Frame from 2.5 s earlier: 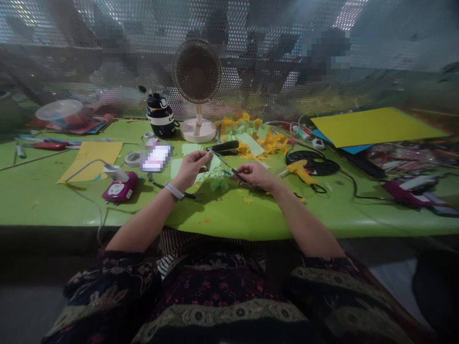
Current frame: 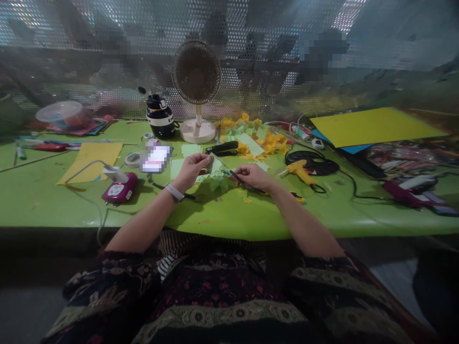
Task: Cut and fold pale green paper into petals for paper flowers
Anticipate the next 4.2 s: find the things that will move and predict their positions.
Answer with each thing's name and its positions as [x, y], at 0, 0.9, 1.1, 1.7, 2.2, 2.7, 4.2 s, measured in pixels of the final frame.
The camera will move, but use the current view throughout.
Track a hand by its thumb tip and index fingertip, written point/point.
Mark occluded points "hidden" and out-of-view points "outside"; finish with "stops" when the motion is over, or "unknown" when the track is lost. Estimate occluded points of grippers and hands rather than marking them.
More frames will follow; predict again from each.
black-handled scissors: [230, 171] [229, 172] [234, 166] [234, 161] [236, 165] [231, 164] [231, 164]
small pale green paper piece: [214, 164] [214, 165] [206, 163] [213, 165] [213, 166] [216, 164] [222, 170]
left hand: [214, 157]/[210, 160] [214, 160]/[213, 153] [207, 157]/[207, 150] [215, 172]/[216, 171] [215, 170]/[216, 170] [216, 168]/[218, 169] [226, 168]/[224, 170]
right hand: [227, 179]/[234, 179] [225, 179]/[234, 182] [229, 170]/[235, 174] [236, 167]/[240, 169] [237, 170]/[241, 171] [233, 170]/[229, 165] [225, 171]/[224, 173]

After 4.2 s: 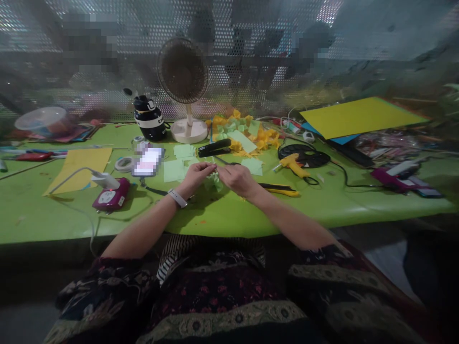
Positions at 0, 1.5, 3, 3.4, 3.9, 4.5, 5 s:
small pale green paper piece: [216, 169] [220, 163] [209, 154] stops
blue pen-like tool: [226, 174] [226, 174] [219, 161] [220, 161] [219, 162] [219, 167] [220, 170]
left hand: [219, 166]/[217, 169] [220, 167]/[217, 169] [209, 158]/[208, 159] [210, 160]/[210, 158] [210, 159]/[209, 160] stops
right hand: [218, 170]/[218, 172] [223, 158]/[225, 162] [221, 165]/[223, 168] [223, 165]/[224, 167] [223, 166]/[223, 168] [219, 168]/[219, 169] [216, 174]/[214, 170]

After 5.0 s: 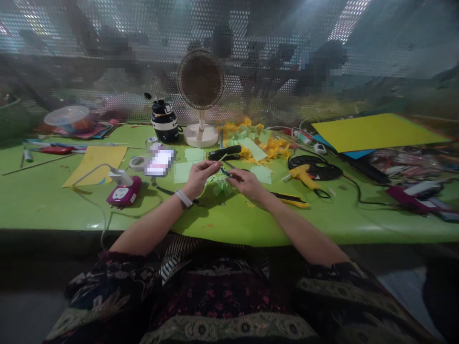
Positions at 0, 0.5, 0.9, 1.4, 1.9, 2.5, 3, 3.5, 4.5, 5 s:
small pale green paper piece: [222, 160] [223, 161] [223, 162] [223, 163] [224, 166] [222, 169] [222, 170] stops
right hand: [226, 179]/[223, 175] [229, 173]/[226, 174] [224, 180]/[224, 177] [228, 175]/[225, 177] [231, 171]/[229, 176] [227, 175]/[225, 179] [228, 174]/[226, 178] [226, 177]/[228, 182] [225, 180]/[227, 180] [223, 183]/[229, 183]

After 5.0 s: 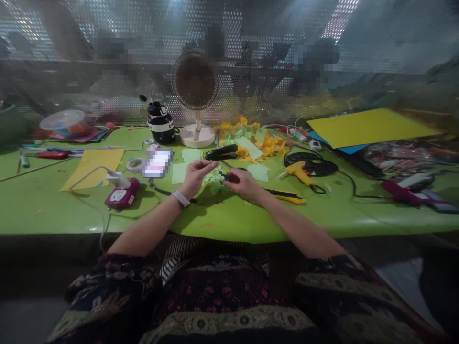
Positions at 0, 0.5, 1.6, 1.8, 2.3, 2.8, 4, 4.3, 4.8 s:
small pale green paper piece: [216, 171] [215, 170] [215, 169] [215, 169] [216, 168] [216, 168] [209, 158] [213, 157] [225, 178]
blue pen-like tool: [226, 177] [226, 177] [227, 177] [228, 178] [228, 178] [230, 176] [229, 178] [240, 165] [238, 177]
left hand: [216, 164]/[212, 165] [216, 163]/[212, 163] [215, 163]/[212, 163] [215, 163]/[212, 163] [216, 164]/[214, 164] [215, 163]/[213, 163] [211, 157]/[207, 159] [214, 161]/[212, 162] [223, 181]/[221, 183]
right hand: [220, 183]/[226, 182] [223, 182]/[225, 183] [223, 183]/[230, 182] [222, 184]/[230, 182] [223, 184]/[231, 183] [225, 179]/[231, 181] [224, 181]/[233, 183] [237, 169]/[236, 171] [229, 185]/[223, 178]

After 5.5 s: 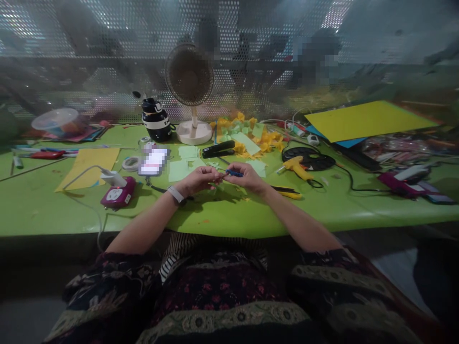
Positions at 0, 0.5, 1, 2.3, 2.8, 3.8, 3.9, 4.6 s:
small pale green paper piece: [222, 175] [229, 170] [229, 168] [220, 157] [220, 157] [219, 164] stops
blue pen-like tool: [235, 173] [238, 160] [240, 159] [227, 169] [226, 171] stops
left hand: [219, 176]/[216, 179] [229, 174]/[227, 172] [229, 173]/[228, 171] [217, 165]/[216, 162] [218, 165]/[215, 166] stops
right hand: [223, 180]/[227, 177] [227, 160]/[232, 162] [228, 158]/[235, 160] [224, 164]/[226, 175] [225, 166]/[223, 177] stops

